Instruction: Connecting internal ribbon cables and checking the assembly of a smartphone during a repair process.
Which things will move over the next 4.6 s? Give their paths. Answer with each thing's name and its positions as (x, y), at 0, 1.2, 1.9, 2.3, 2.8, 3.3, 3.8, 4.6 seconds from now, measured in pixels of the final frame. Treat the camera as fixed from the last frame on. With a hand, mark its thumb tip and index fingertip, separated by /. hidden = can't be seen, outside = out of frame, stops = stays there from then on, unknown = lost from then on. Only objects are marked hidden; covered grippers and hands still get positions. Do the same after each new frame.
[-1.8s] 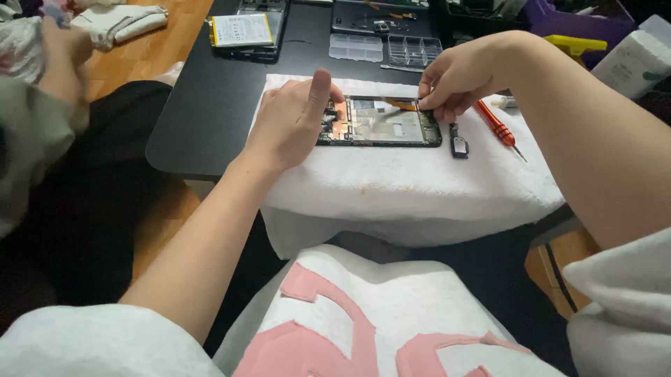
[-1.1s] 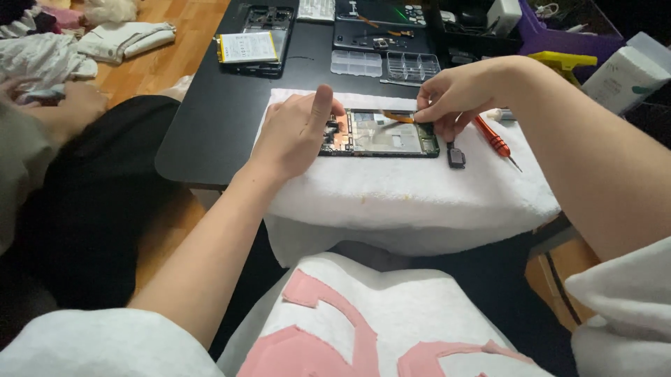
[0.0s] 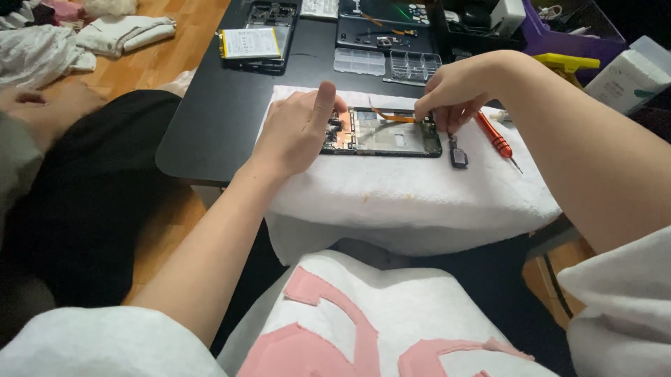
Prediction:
left hand: (325, 86)/(346, 131) (334, 89)/(347, 123) (332, 90)/(347, 122) (333, 90)/(347, 123) (332, 89)/(346, 124) (331, 90)/(347, 123) (334, 89)/(347, 126) (347, 97)/(340, 151)
right hand: (414, 115)/(425, 126) (412, 115)/(423, 126) (407, 120)/(425, 120) (405, 121)/(424, 122) (395, 119)/(425, 122) (380, 120)/(419, 119) (374, 121)/(423, 118) (372, 121)/(422, 117)

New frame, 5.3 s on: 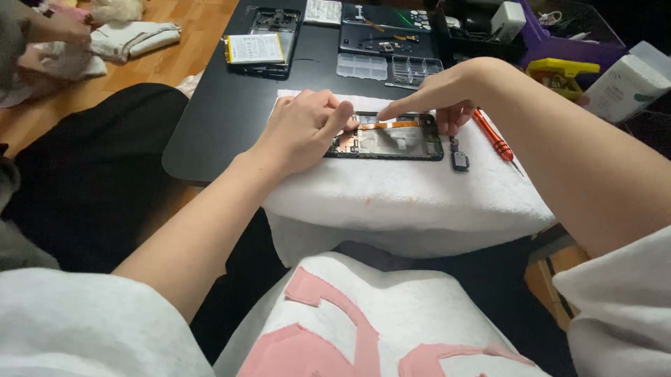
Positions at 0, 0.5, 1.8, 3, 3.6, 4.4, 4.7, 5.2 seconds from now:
left hand: (351, 101)/(347, 148) (329, 86)/(351, 135) (323, 82)/(350, 134) (323, 83)/(349, 129) (355, 97)/(343, 139) (357, 109)/(339, 146) (356, 108)/(341, 145) (360, 117)/(351, 136)
right hand: (375, 117)/(425, 119) (353, 119)/(372, 108) (350, 126)/(379, 114) (351, 123)/(374, 114) (347, 123)/(368, 104) (359, 127)/(372, 105) (363, 126)/(372, 108) (375, 125)/(380, 109)

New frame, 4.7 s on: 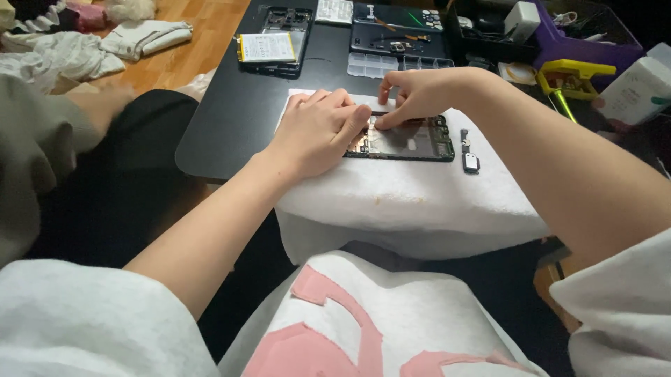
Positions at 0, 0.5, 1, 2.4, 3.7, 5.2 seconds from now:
left hand: (367, 108)/(351, 145) (371, 117)/(361, 136) (380, 127)/(358, 138) (369, 128)/(364, 130) (389, 145)/(368, 132) (405, 150)/(374, 125)
right hand: (374, 126)/(383, 108) (386, 126)/(391, 109) (423, 128)/(409, 112) (422, 123)/(407, 114) (417, 128)/(404, 93) (415, 145)/(424, 127)

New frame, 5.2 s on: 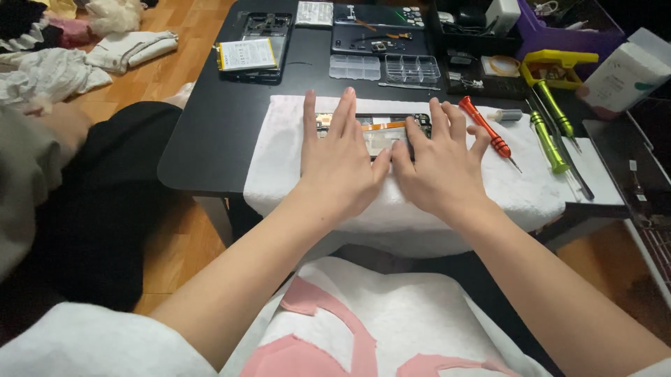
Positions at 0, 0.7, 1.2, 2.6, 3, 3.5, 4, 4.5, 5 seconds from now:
left hand: (387, 151)/(355, 126) (387, 146)/(380, 118) (377, 150)/(354, 121) (389, 143)/(352, 149) (386, 141)/(363, 116) (377, 76)/(364, 86) (338, 107)/(323, 90) (344, 97)/(326, 87) (342, 97)/(327, 88)
right hand: (398, 144)/(407, 126) (399, 146)/(390, 121) (401, 145)/(404, 124) (396, 146)/(407, 120) (395, 146)/(405, 106) (390, 117)/(395, 74) (402, 52)/(402, 47) (416, 46)/(396, 31) (412, 39)/(399, 38)

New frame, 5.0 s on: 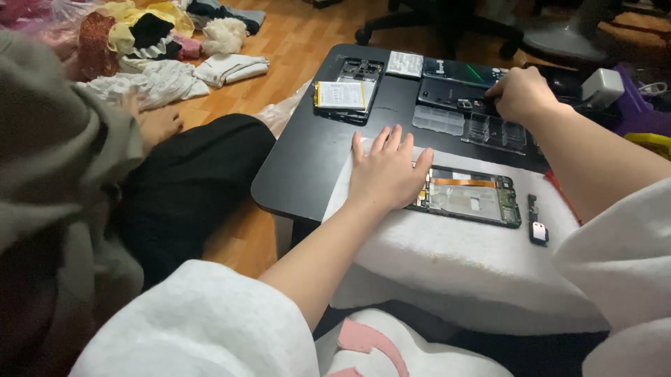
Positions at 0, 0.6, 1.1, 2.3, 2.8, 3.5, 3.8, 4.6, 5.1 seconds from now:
orange ribbon cable: (474, 92) (468, 94) (470, 94) (508, 209) (509, 210) (525, 206) (491, 179) (462, 195) (443, 191)
left hand: (428, 151)/(410, 136) (427, 152)/(409, 139) (428, 152)/(410, 138) (412, 136)/(424, 144) (417, 145)/(416, 168) (423, 146)/(415, 167) (422, 145)/(418, 167) (414, 145)/(423, 162) (410, 140)/(423, 152)
right hand: (500, 100)/(486, 98) (499, 97)/(487, 98) (504, 97)/(489, 97) (544, 175)/(525, 154) (526, 191)/(506, 173) (528, 183)/(510, 170) (516, 195)/(494, 181) (465, 195)/(458, 175) (438, 193)/(434, 177)

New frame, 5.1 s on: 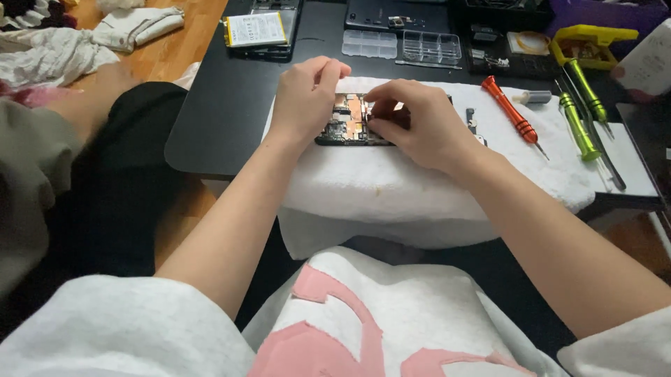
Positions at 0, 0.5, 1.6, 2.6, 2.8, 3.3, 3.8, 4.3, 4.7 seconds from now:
left hand: (332, 66)/(352, 79) (338, 74)/(357, 86) (353, 102)/(376, 80) (353, 106)/(377, 83) (351, 104)/(376, 84) (351, 105)/(376, 82) (334, 93)/(368, 78) (334, 98)/(371, 84) (347, 98)/(371, 91)
right hand: (374, 123)/(367, 105) (380, 117)/(372, 118) (385, 114)/(366, 116) (383, 115)/(370, 107) (383, 115)/(367, 115) (382, 117)/(365, 116) (386, 117)/(365, 121) (376, 110)/(378, 129) (384, 115)/(367, 122)

